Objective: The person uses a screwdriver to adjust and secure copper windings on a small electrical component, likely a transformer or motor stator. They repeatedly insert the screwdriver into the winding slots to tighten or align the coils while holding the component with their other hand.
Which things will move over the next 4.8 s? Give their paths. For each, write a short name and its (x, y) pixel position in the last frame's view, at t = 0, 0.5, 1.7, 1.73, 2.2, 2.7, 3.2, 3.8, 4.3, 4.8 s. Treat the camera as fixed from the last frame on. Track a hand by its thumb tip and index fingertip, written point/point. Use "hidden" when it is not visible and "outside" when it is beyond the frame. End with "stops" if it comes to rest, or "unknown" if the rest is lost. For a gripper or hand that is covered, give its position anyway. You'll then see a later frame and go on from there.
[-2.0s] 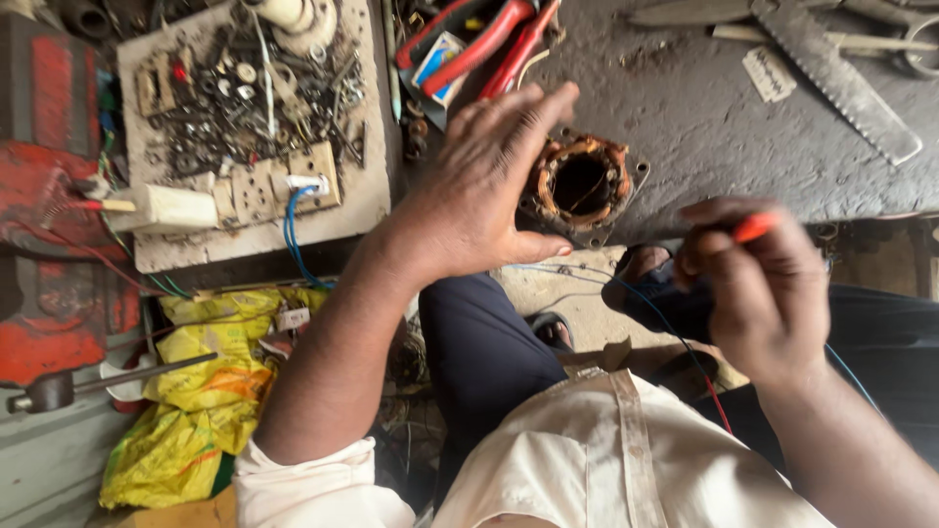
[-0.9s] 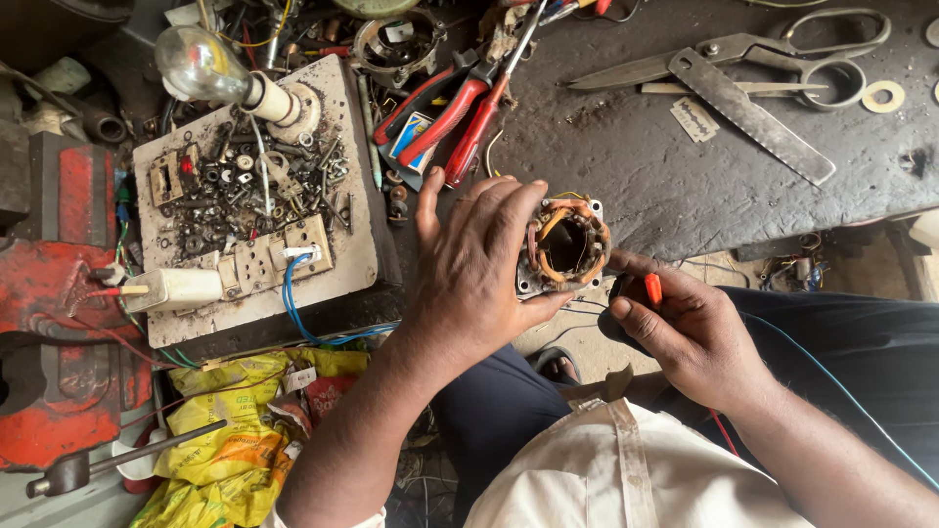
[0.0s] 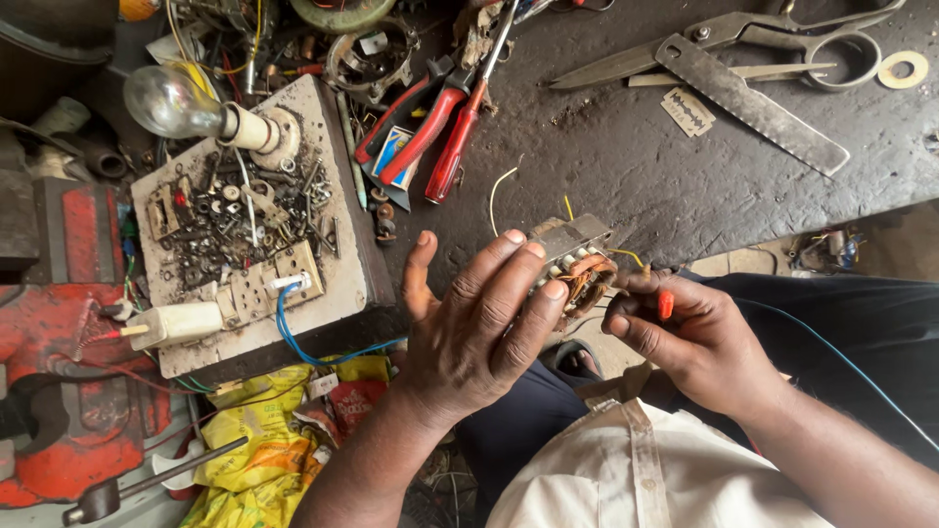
motor stator with copper windings: (572, 265) (564, 255) (542, 241) (541, 240) (544, 251) (548, 248) (544, 257) stops
thin red-handled screwdriver probe: (665, 304) (661, 308) (637, 296) (637, 299) (641, 342) (646, 355) (621, 356) (613, 364) (614, 359) (617, 375)
left hand: (556, 309)/(551, 285) (551, 310)/(542, 237) (543, 290)/(504, 198) (542, 291)/(504, 199) (543, 293)/(506, 237) (543, 291)/(526, 275) (525, 295)/(512, 290) (520, 316)/(519, 299) (529, 296)/(513, 288) (529, 298)/(516, 296)
right hand: (624, 326)/(610, 290) (615, 332)/(609, 313) (626, 295)/(619, 253) (627, 293)/(619, 255) (641, 307)/(613, 284) (629, 321)/(616, 292) (600, 315)/(601, 291) (592, 338)/(590, 313) (603, 329)/(588, 302) (594, 337)/(586, 310)

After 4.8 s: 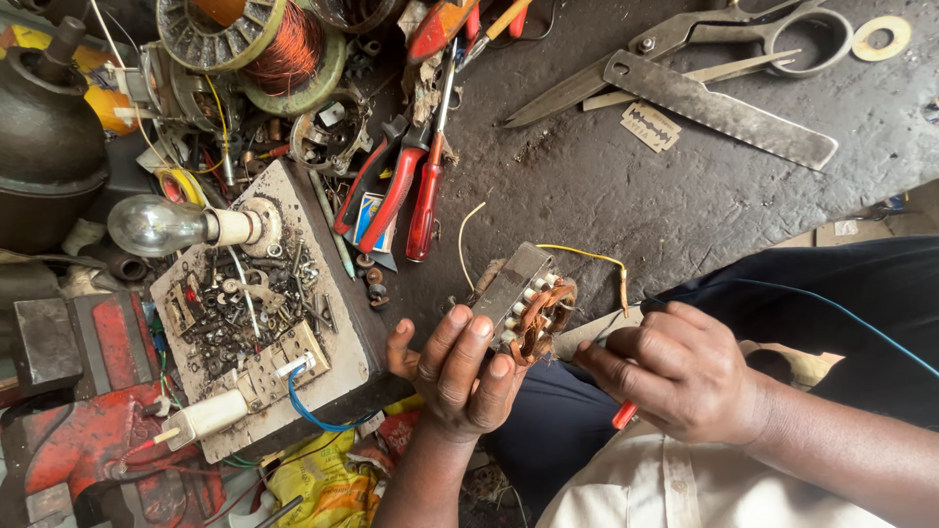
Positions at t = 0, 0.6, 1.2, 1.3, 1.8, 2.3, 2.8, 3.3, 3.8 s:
thin red-handled screwdriver probe: (625, 414) (609, 389) (602, 405) (602, 407) (603, 409) (622, 417) (626, 417) (743, 361) (705, 363)
left hand: (529, 339)/(503, 357) (533, 338)/(503, 360) (522, 353)/(507, 362) (520, 355)/(505, 360) (521, 358)/(507, 358) (520, 360)/(507, 361) (521, 379)/(511, 379) (525, 383)/(514, 381) (529, 353)/(510, 363)
right hand: (599, 373)/(582, 351) (585, 352)/(577, 326) (601, 373)/(563, 337) (599, 373)/(562, 339) (583, 373)/(569, 340) (591, 368)/(587, 348) (586, 381)/(586, 348) (709, 371)/(690, 360) (692, 381)/(666, 349)

